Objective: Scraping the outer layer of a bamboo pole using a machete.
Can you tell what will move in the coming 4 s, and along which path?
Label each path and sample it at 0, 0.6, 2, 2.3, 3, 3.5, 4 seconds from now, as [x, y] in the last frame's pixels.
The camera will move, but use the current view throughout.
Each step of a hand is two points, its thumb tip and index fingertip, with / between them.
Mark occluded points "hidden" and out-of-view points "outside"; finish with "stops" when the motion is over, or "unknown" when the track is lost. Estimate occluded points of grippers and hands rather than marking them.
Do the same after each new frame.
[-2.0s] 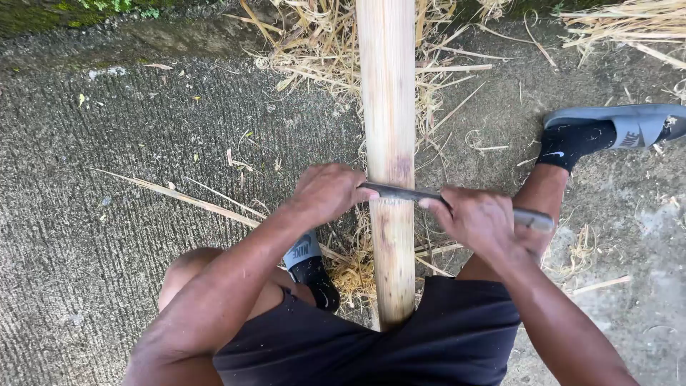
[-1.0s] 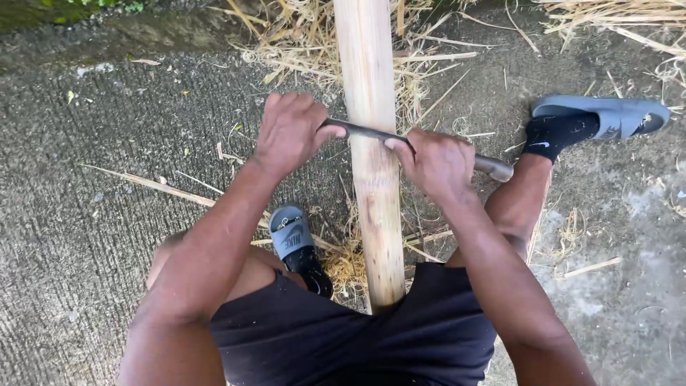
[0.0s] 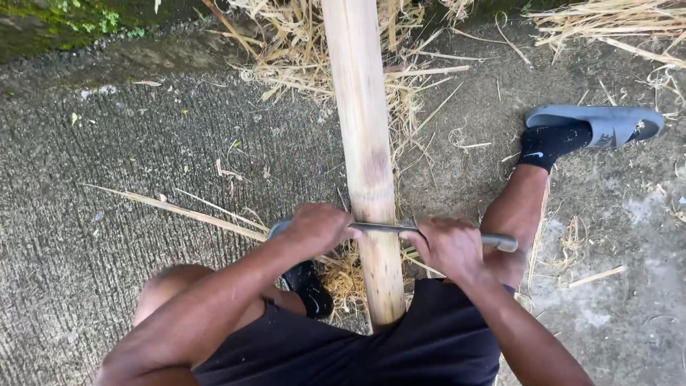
left hand: [358, 241]/[340, 236] [327, 130]/[304, 131] [338, 137]/[305, 137] [350, 235]/[333, 236] [361, 216]/[340, 209] [357, 164]/[332, 156] [354, 172]/[334, 162]
right hand: [403, 234]/[426, 234] [374, 124]/[402, 132] [372, 131]/[402, 141] [392, 235]/[415, 241] [397, 218]/[420, 226] [392, 165]/[412, 182] [394, 175]/[414, 189]

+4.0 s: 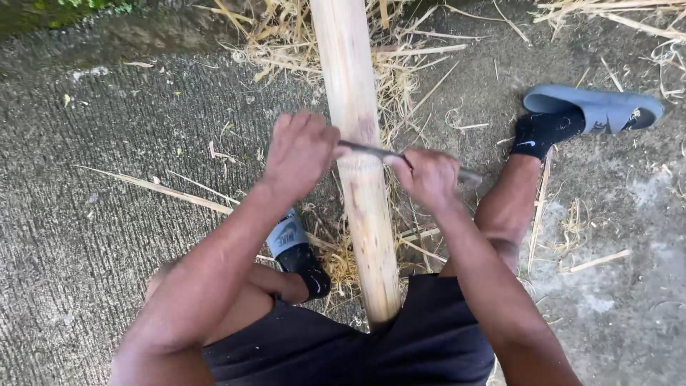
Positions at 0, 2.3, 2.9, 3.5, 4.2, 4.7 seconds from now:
left hand: [347, 153]/[326, 144] outside outside [331, 183]/[309, 181] [345, 187]/[323, 185] [350, 193]/[329, 185]
right hand: [388, 157]/[410, 173] outside outside [373, 179]/[409, 184] [384, 184]/[406, 183] [390, 180]/[412, 183]

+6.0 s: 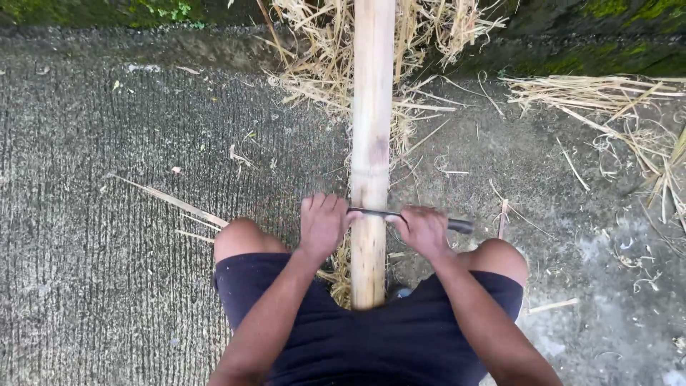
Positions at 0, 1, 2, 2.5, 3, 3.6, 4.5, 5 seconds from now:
left hand: [360, 210]/[344, 205] [370, 128]/[353, 121] [372, 210]/[351, 203] [371, 169]/[353, 162] [372, 72]/[350, 58] [366, 155]/[346, 151] [381, 92]/[362, 81] [376, 140]/[357, 135]
right hand: [388, 212]/[396, 207] [396, 139]/[408, 154] [398, 209]/[412, 221] [398, 172]/[410, 186] [398, 82]/[412, 93] [402, 153]/[416, 170] [404, 105]/[417, 125] [409, 152]/[424, 168]

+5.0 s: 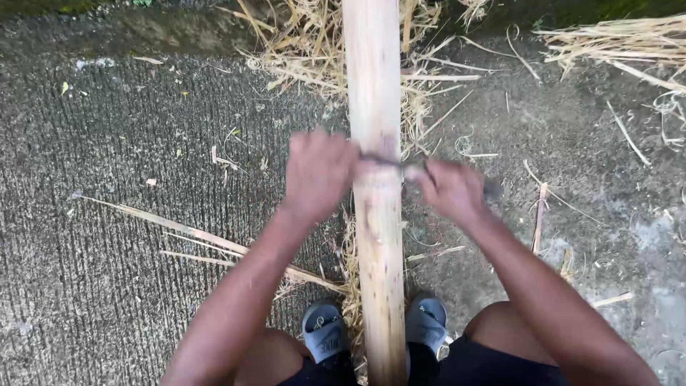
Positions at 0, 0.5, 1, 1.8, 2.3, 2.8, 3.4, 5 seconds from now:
left hand: [370, 165]/[346, 158] [369, 193]/[341, 187] unknown
right hand: [413, 167]/[431, 183] [405, 190]/[428, 201] [408, 16]/[430, 20] [406, 59]/[439, 68] [443, 158]/[477, 171] [471, 8]/[477, 7] [476, 59]/[488, 69] outside

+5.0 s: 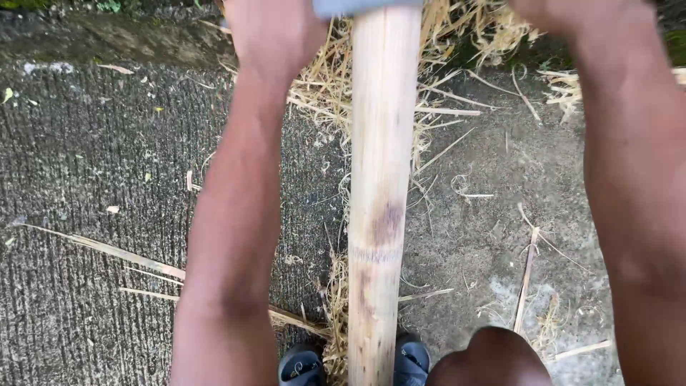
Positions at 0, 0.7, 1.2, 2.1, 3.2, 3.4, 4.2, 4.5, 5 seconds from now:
right hand: [518, 29]/[522, 19] [520, 14]/[525, 8] [454, 269]/[473, 277] [461, 300]/[461, 302] [458, 277]/[467, 288] [465, 238]/[470, 253] [488, 228]/[492, 240] [497, 233]/[501, 241] [488, 240]/[501, 245]

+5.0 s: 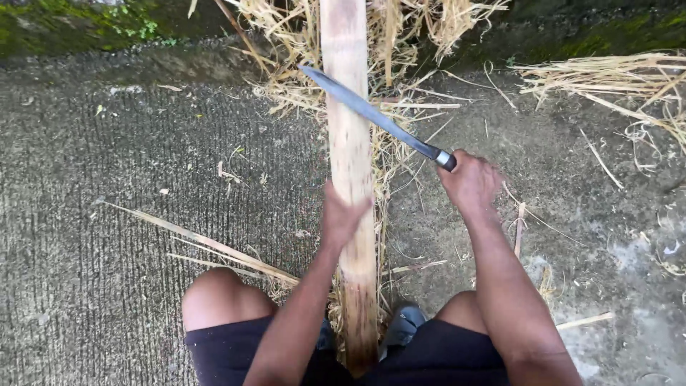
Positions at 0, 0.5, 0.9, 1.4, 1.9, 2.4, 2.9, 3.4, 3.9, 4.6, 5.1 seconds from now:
left hand: [372, 198]/[334, 176] [345, 239]/[306, 202] [312, 208]/[300, 209] [309, 221]/[303, 223] [287, 82]/[285, 84] [306, 224]/[298, 232] [300, 197]/[296, 197] [292, 66]/[287, 73] [306, 167]/[299, 169] [298, 161]/[296, 167] [295, 92]/[289, 94]
right hand: [440, 165]/[451, 169] [420, 199]/[428, 204] [417, 213]/[424, 212] [422, 224]/[426, 222] [419, 84]/[427, 91] [416, 236]/[423, 235] [417, 211]/[422, 211] [428, 82]/[438, 92] [421, 163]/[426, 167] [423, 145]/[426, 153] [423, 87]/[429, 96]

